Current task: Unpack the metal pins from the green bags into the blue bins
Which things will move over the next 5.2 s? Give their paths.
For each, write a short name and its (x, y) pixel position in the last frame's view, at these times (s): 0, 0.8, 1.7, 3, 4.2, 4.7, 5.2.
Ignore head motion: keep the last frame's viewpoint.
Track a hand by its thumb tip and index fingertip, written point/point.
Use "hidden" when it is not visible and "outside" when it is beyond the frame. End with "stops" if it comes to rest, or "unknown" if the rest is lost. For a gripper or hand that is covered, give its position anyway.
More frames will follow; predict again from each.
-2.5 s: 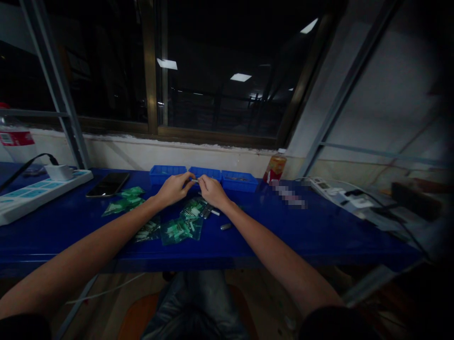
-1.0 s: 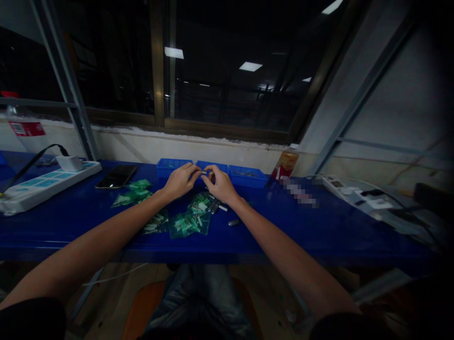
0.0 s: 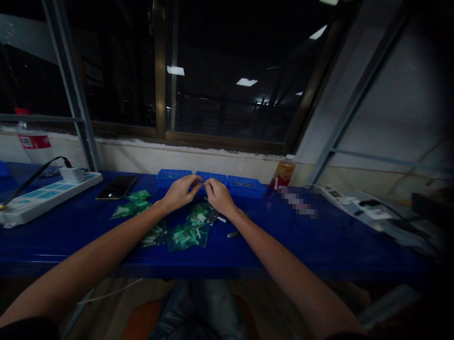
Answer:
left hand: (200, 185)/(202, 182) (200, 185)/(202, 182) (199, 185)/(203, 185) (198, 186)/(197, 189) (201, 187)/(202, 186) (201, 186)/(202, 185) (199, 183)/(198, 192)
right hand: (205, 184)/(203, 188) (206, 183)/(204, 187) (208, 182)/(207, 183) (202, 193)/(202, 188) (204, 186)/(203, 191) (204, 186)/(204, 191) (201, 189)/(201, 187)

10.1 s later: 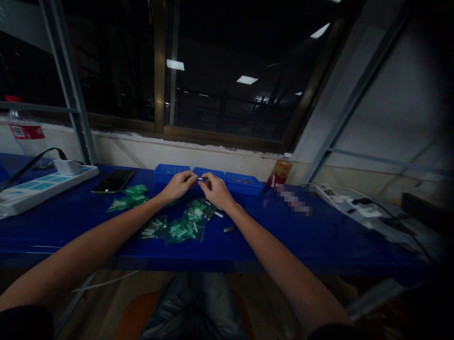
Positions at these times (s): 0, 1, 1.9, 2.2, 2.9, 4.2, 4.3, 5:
small metal pin: hidden (211, 206) (198, 201) (199, 187) (202, 180) stops
left hand: (199, 177)/(198, 182) (207, 207)/(211, 207) (195, 202)/(202, 206) (195, 192)/(198, 193) (197, 181)/(201, 178) (198, 178)/(197, 182) (198, 179)/(199, 179) (198, 180)/(201, 178)
right hand: (200, 182)/(200, 180) (218, 178)/(220, 178) (217, 179)/(220, 179) (204, 180)/(207, 187) (204, 180)/(204, 184) (201, 183)/(201, 181) stops

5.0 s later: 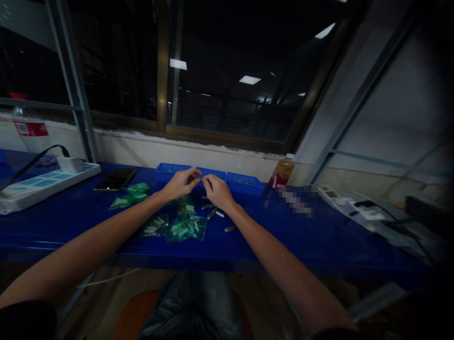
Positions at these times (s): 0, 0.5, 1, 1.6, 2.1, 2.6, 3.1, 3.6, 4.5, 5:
small metal pin: (201, 178) (202, 179) (203, 178) (201, 178) (203, 178) (222, 175) hidden hidden hidden hidden
thick metal pin: (230, 229) (230, 229) (230, 229) (230, 229) (230, 229) (230, 229) (230, 229) (221, 219) (198, 183) (201, 181)
left hand: (200, 180)/(202, 177) (200, 177)/(197, 184) (199, 178)/(201, 180) (199, 180)/(202, 178) (199, 174)/(196, 183) (223, 217)/(225, 207) (219, 214)/(222, 211) (223, 220)/(227, 218) (198, 180)/(202, 177) (198, 180)/(198, 183)
right hand: (204, 180)/(202, 182) (202, 183)/(202, 180) (202, 182)/(202, 178) (205, 179)/(203, 184) (204, 180)/(204, 179) (223, 176)/(224, 176) (220, 176)/(223, 179) (221, 177)/(222, 180) (200, 187)/(199, 185) (202, 184)/(202, 179)

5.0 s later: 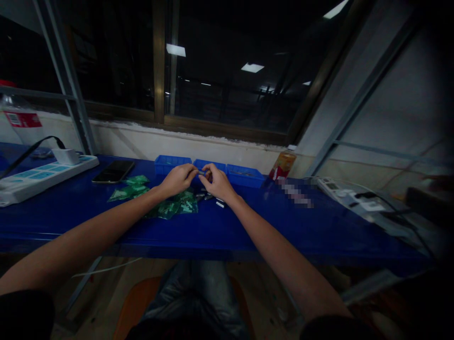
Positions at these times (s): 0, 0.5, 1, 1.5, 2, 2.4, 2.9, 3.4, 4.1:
thick metal pin: (201, 173) (200, 172) (202, 171) (199, 172) (227, 170) hidden hidden hidden hidden
small metal pin: hidden hidden hidden hidden (200, 198) (201, 184) (201, 175) stops
left hand: (197, 172)/(198, 175) (198, 175)/(201, 172) (199, 174)/(201, 165) (198, 170)/(196, 174) (202, 201)/(196, 199) (199, 184)/(199, 183) (197, 173)/(198, 173) stops
right hand: (201, 176)/(202, 171) (204, 171)/(203, 177) (205, 170)/(203, 176) (202, 173)/(200, 171) (223, 170)/(224, 170) (212, 173)/(211, 170) (202, 178)/(200, 176) (201, 176)/(201, 167) (201, 175)/(200, 171)

